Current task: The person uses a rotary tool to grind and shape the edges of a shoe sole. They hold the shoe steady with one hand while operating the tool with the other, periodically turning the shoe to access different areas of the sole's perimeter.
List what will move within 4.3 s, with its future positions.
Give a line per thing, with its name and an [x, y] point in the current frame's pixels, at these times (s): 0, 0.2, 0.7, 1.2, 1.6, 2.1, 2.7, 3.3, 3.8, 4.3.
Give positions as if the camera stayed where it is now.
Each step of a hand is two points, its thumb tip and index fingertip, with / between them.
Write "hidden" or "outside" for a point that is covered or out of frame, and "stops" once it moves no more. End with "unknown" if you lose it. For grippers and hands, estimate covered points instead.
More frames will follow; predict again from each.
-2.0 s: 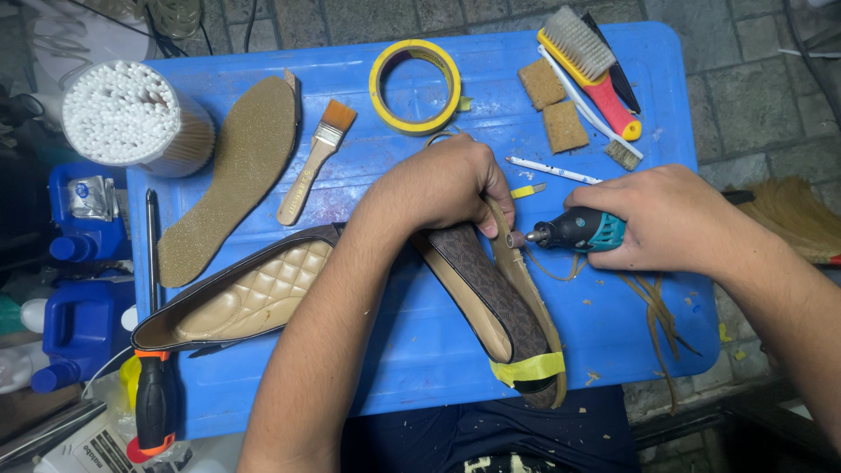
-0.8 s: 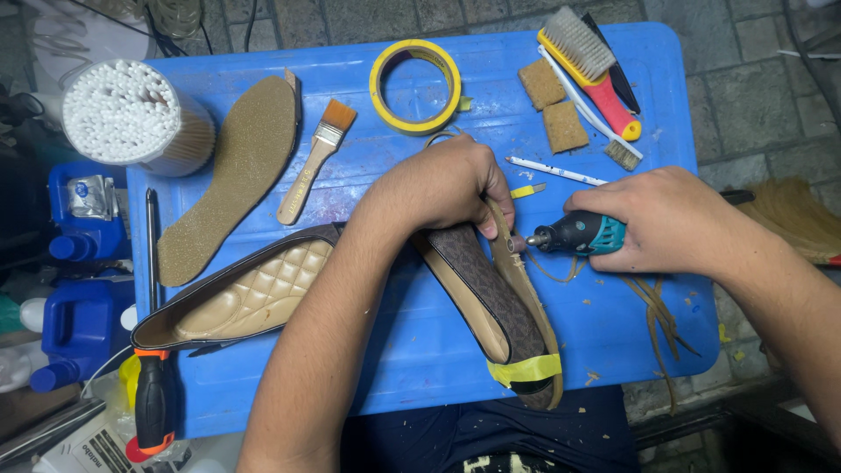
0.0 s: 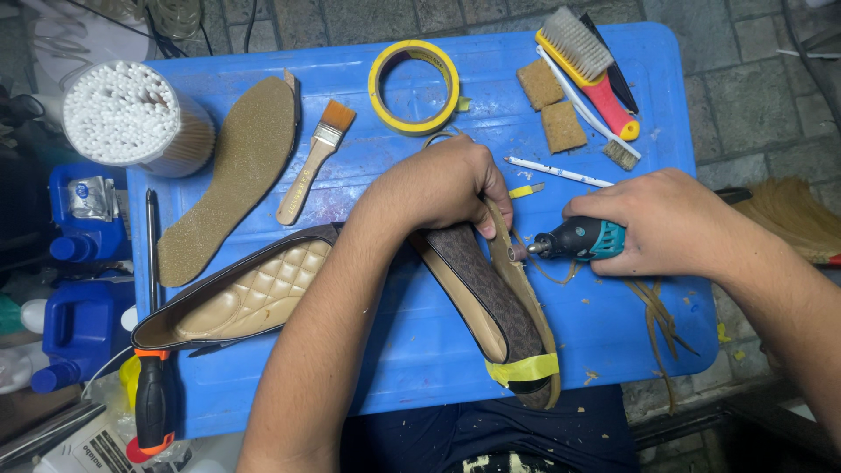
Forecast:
teal and black rotary tool: [602, 239] [604, 244] [604, 240] [604, 241] [604, 241] [612, 243] [603, 250] [598, 222] stops
right hand: [593, 268]/[564, 219] [597, 272]/[566, 227] [595, 271]/[567, 224] [592, 269]/[565, 219] [593, 271]/[567, 222] [594, 271]/[574, 226] [589, 278]/[574, 239] [580, 249]/[569, 204] [581, 251]/[568, 203] [578, 254]/[561, 204]

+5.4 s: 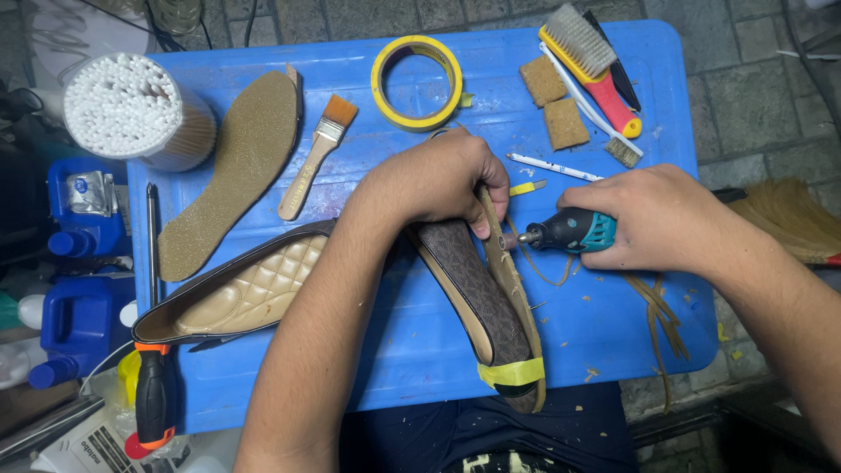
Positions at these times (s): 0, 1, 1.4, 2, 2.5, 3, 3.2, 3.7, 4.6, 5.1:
teal and black rotary tool: [595, 231] [601, 250] [603, 254] [601, 256] [605, 260] [611, 260] [601, 230] [593, 209] [596, 228] [601, 251]
right hand: [580, 259]/[563, 213] [587, 279]/[566, 235] [592, 282]/[569, 237] [587, 285]/[567, 239] [591, 289]/[568, 244] [596, 290]/[569, 239] [580, 255]/[568, 204] [577, 235]/[566, 188] [577, 252]/[570, 211] [588, 278]/[568, 234]

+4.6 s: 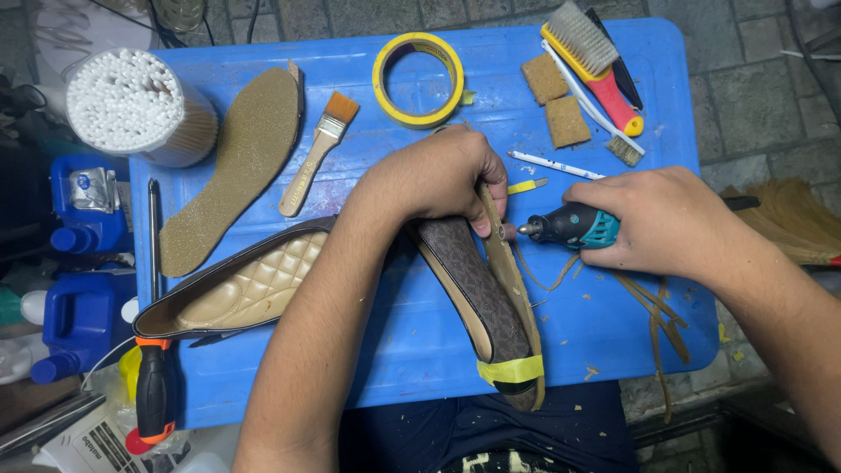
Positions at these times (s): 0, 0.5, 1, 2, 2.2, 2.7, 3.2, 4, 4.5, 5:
teal and black rotary tool: [598, 227] [603, 251] [712, 194] [574, 201] [569, 196] [572, 203] [592, 217] stops
brown flat shoe with loose sole and yellow tape: [482, 289] [480, 289] [485, 280] [485, 286] [495, 278] [476, 282] [472, 267] [457, 244] [470, 243] [475, 246]
left hand: [483, 232]/[499, 212] [483, 234]/[497, 215] [473, 205]/[499, 203] [508, 215]/[446, 145] [516, 204]/[447, 167] [478, 179]/[456, 161] [469, 174]/[456, 135] [508, 290]/[498, 276] [489, 207]/[469, 201] [520, 217]/[523, 202]
right hand: [578, 252]/[571, 211] [589, 278]/[569, 234] [651, 182]/[647, 163] [541, 207]/[584, 146] [541, 205]/[583, 143] [538, 208]/[581, 156] [484, 266]/[491, 201] [553, 228]/[541, 217] [575, 214]/[535, 216] [557, 210]/[529, 202]

